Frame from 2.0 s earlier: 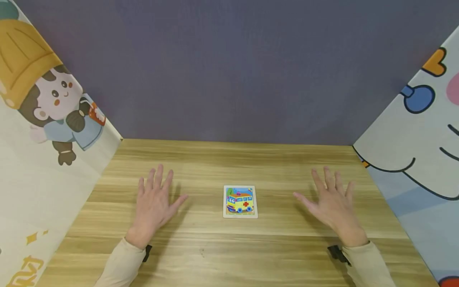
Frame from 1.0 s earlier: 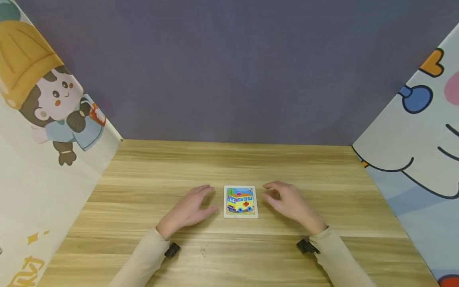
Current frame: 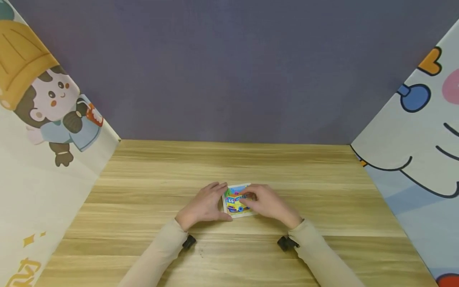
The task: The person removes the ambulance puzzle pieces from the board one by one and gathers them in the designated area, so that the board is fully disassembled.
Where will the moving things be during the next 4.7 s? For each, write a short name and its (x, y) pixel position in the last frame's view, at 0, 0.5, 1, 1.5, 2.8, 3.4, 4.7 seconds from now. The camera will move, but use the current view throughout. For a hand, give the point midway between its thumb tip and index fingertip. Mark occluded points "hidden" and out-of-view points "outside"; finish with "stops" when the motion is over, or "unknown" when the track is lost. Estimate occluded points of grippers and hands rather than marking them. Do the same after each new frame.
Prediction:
puzzle piece with green tree: (229, 193) (228, 193) (228, 193) (230, 194) (229, 192) (234, 190) (267, 182)
right hand: (241, 199) (230, 195) (229, 197) (232, 199) (233, 191) (238, 187) (273, 178)

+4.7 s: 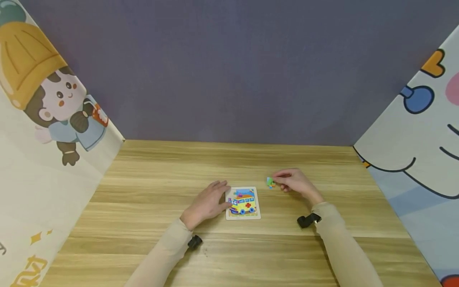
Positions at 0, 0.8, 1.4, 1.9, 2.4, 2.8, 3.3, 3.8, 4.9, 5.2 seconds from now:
puzzle piece with green tree: (270, 183) (290, 179) stops
right hand: (276, 179) (295, 176) (296, 175) (289, 175) (268, 181) (251, 187) (234, 197) (236, 197) stops

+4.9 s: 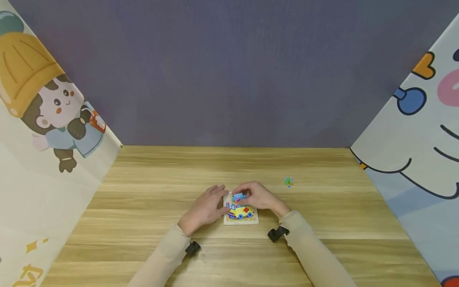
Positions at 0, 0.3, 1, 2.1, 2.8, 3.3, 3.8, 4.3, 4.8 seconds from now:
blue puzzle piece with red siren: (239, 196) (239, 197) (238, 195) (263, 190) (285, 182) (296, 178) (302, 179) stops
right hand: (236, 201) (236, 199) (241, 193) (268, 187) (291, 179) (303, 174) (308, 177) stops

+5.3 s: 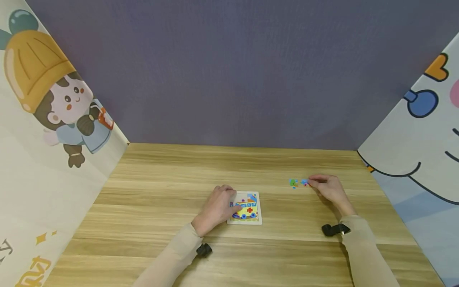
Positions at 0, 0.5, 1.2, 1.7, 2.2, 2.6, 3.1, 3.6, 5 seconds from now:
right hand: (312, 180) (301, 181) (280, 188) (266, 191) (254, 194) (251, 195) (252, 196) (253, 196) (254, 202)

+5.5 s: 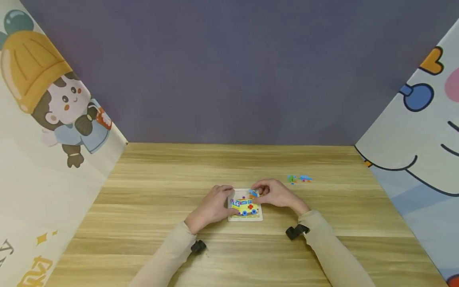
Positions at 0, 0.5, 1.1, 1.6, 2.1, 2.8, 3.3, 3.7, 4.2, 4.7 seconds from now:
blue and orange corner puzzle piece: (254, 195) (265, 190) (284, 185) (297, 182) (312, 180) (319, 179) stops
right hand: (254, 198) (267, 193) (286, 188) (301, 184) (314, 180) (321, 180) (320, 180) (320, 180) (316, 180) (301, 185)

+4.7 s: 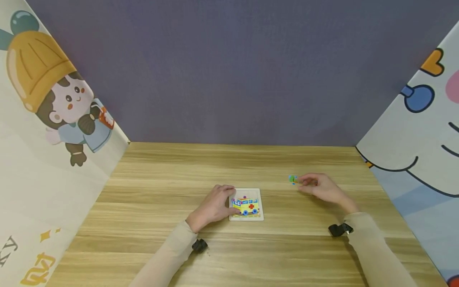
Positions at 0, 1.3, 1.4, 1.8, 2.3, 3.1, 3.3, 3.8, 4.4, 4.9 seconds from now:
puzzle piece with ambulance windshield: (237, 203) (237, 203) (237, 203) (237, 203) (237, 203) (236, 204) (237, 203) (236, 202) (248, 200) (267, 195)
right hand: (302, 185) (267, 198) (264, 198) (252, 201) (241, 205) (241, 206) (241, 204) (242, 203) (253, 199) (272, 193)

